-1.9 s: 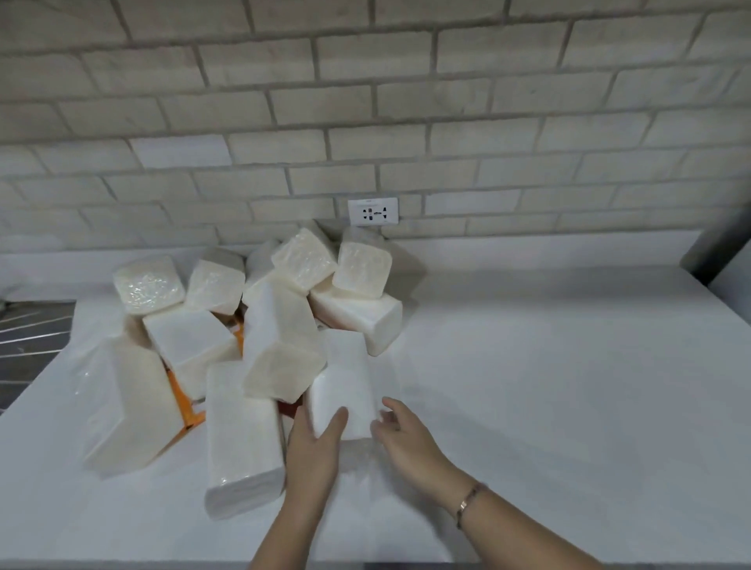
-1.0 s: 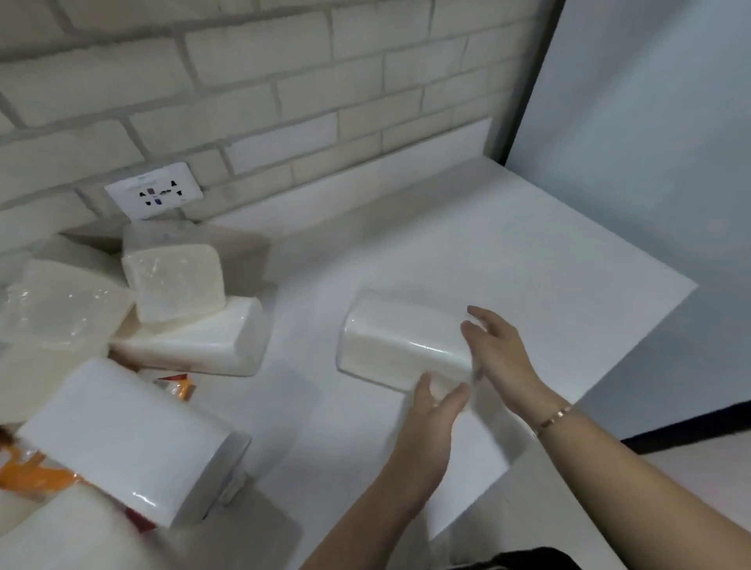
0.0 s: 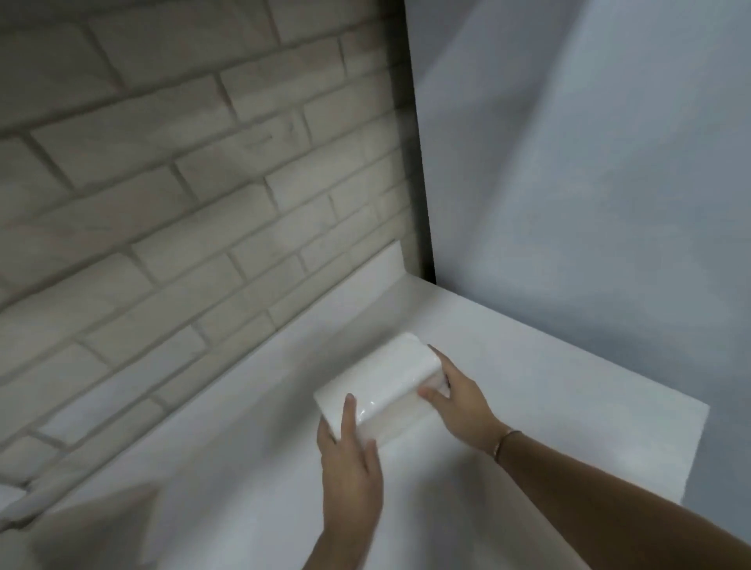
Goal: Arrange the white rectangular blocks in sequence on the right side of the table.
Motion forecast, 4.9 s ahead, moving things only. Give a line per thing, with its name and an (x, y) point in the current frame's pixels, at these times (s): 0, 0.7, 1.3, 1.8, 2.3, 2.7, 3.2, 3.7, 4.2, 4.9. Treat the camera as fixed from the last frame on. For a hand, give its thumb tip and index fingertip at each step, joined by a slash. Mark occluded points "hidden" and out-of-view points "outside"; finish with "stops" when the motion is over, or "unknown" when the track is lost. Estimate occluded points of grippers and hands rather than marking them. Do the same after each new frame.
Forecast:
white plastic-wrapped block: (381, 388) (399, 282) (412, 270) (403, 271) stops
white plastic-wrapped block: outside outside outside outside outside outside outside outside (321, 527) (401, 376)
left hand: (374, 440)/(347, 395) (395, 319)/(375, 291) (406, 299)/(395, 268) (391, 337)/(387, 329) (270, 536)/(266, 519) outside outside outside outside (384, 406)/(366, 402)
right hand: (420, 390)/(425, 350) (422, 325)/(417, 307) (421, 334)/(415, 315) (436, 338)/(435, 312) (331, 528)/(329, 491) outside outside outside outside (409, 406)/(404, 381)

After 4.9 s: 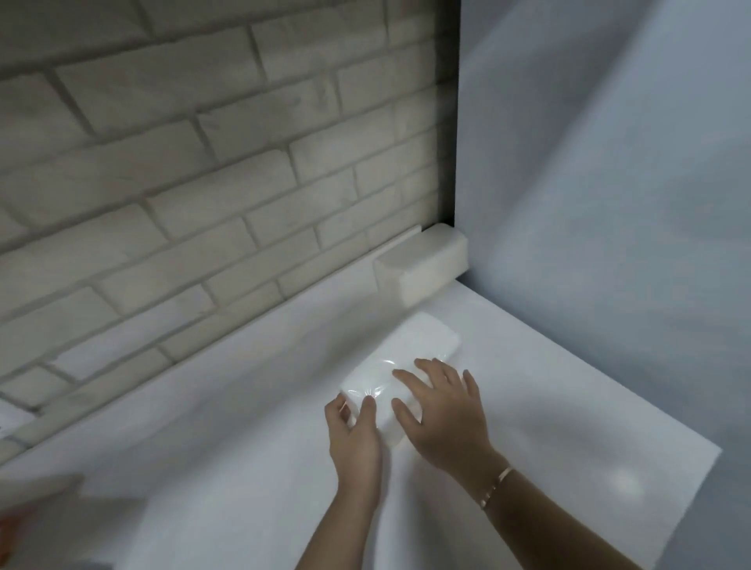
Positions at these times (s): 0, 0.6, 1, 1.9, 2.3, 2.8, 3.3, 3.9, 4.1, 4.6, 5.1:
white plastic-wrapped block: (399, 367) (440, 291) (454, 277) stops
white plastic-wrapped block: outside outside outside outside outside outside (69, 566) (160, 506) (225, 478) (303, 478) (382, 402)
left hand: (376, 395)/(359, 388) (416, 301)/(400, 304) (429, 288)/(412, 290) (354, 345)/(361, 335) (117, 488)/(127, 469) outside outside outside outside (195, 563)/(185, 524) (329, 448)/(299, 422)
right hand: (402, 399)/(401, 373) (436, 307)/(436, 289) (448, 292)/(449, 275) (406, 306)/(406, 279) (173, 482)/(196, 425) outside outside outside outside outside/(263, 537) (353, 445)/(363, 402)

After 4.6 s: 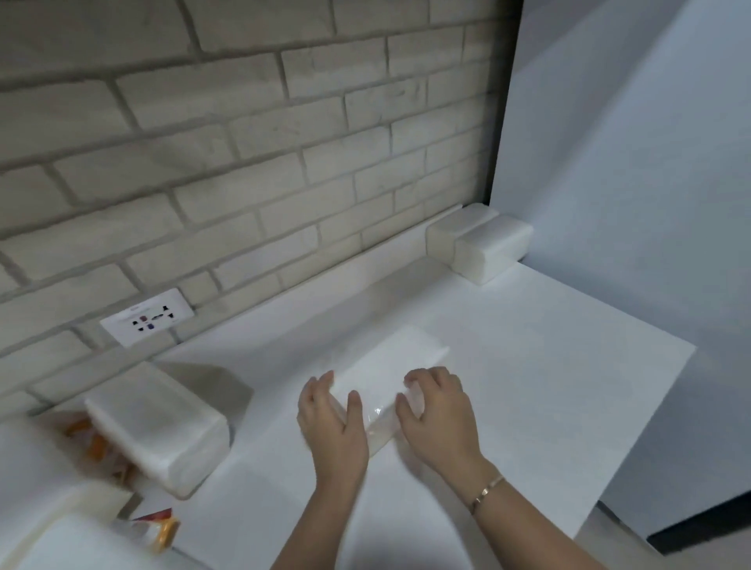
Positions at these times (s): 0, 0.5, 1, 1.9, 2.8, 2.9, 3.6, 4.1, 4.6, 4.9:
white plastic-wrapped block: (387, 382) (443, 331) (484, 293) (517, 263) stops
white plastic-wrapped block: (88, 548) (88, 548) (88, 548) (88, 548) (88, 548) (88, 548) (88, 548) outside (229, 520) (356, 461)
left hand: (350, 398)/(336, 377) (429, 336)/(399, 325) (485, 290)/(457, 282) (517, 261)/(483, 256) (418, 280)/(428, 277) (393, 301)/(401, 297) outside outside (227, 541)/(169, 503) (339, 468)/(318, 425)
right hand: (398, 395)/(401, 378) (449, 332)/(449, 308) (502, 287)/(502, 268) (531, 260)/(528, 245) (466, 255)/(458, 255) (443, 279)/(435, 279) (170, 541)/(171, 526) outside (273, 486)/(280, 478) (383, 443)/(388, 446)

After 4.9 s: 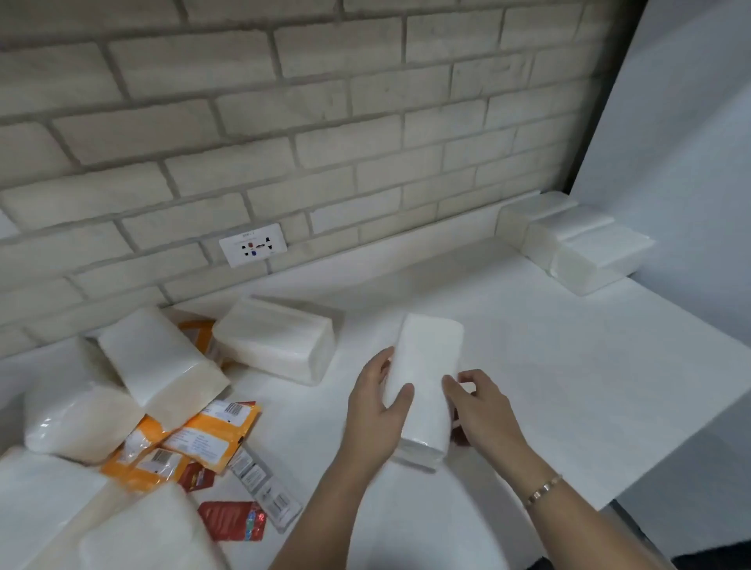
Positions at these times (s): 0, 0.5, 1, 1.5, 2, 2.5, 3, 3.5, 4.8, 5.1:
white plastic-wrapped block: (424, 385) (445, 374) (511, 352) (576, 325) (612, 296) (623, 291) (623, 296) (646, 286) stops
white plastic-wrapped block: (150, 535) hidden hidden hidden hidden hidden hidden hidden outside outside
left hand: (406, 391)/(392, 353) (434, 387)/(423, 373) (497, 351)/(490, 338) (572, 313)/(555, 299) (577, 259)/(557, 254) (600, 246)/(562, 252) (595, 252)/(566, 244) (534, 253)/(549, 257) (101, 554)/(69, 556) (118, 545)/(103, 540)
right hand: (449, 376)/(451, 382) (455, 368)/(453, 343) (512, 349)/(515, 328) (588, 313)/(592, 304) (627, 276)/(629, 276) (645, 270)/(649, 269) (655, 261)/(655, 255) (583, 264)/(577, 260) (157, 537)/(176, 522) (183, 529)/(173, 553)

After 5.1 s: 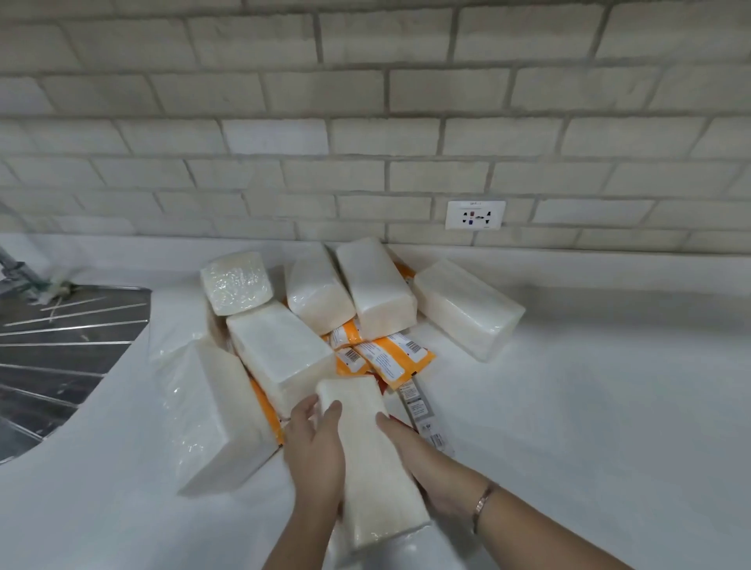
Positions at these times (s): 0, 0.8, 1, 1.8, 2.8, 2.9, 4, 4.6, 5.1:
white plastic-wrapped block: (370, 461) (542, 405) (608, 399) outside outside stops
left hand: (342, 399)/(326, 390) (617, 393)/(560, 354) (676, 368)/(643, 358) outside outside outside outside (697, 227)/(690, 226) (482, 263)/(495, 259)
right hand: (381, 416)/(365, 428) (631, 385)/(629, 373) (734, 374)/(709, 362) outside outside outside outside (748, 201)/(736, 191) (559, 242)/(555, 231)

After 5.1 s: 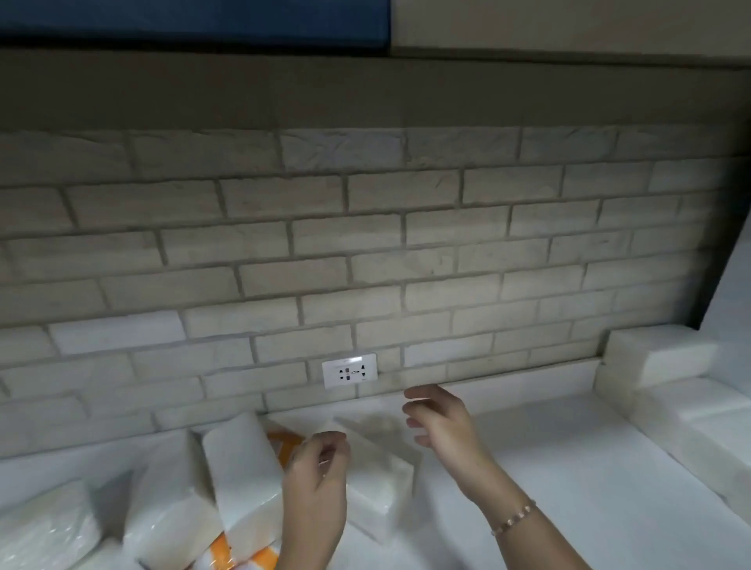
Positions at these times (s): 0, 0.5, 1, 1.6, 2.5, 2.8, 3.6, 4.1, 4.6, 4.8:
white plastic-wrapped block: (246, 482) (235, 474) (241, 468) (408, 428) (673, 389) (728, 372) (747, 364) outside outside outside
left hand: (343, 448)/(352, 445) (248, 490)/(231, 483) (247, 503)/(237, 490) (396, 478)/(354, 430) (595, 400)/(581, 417) (656, 376)/(627, 390) (668, 357)/(625, 372) (689, 354)/(639, 363) (729, 329)/(692, 311) (688, 343)/(665, 321)
right hand: (409, 412)/(402, 402) (272, 458)/(269, 454) (265, 488)/(256, 486) (396, 435)/(426, 404) (646, 405)/(694, 380) (697, 402)/(714, 382) (724, 397)/(730, 374) outside outside outside

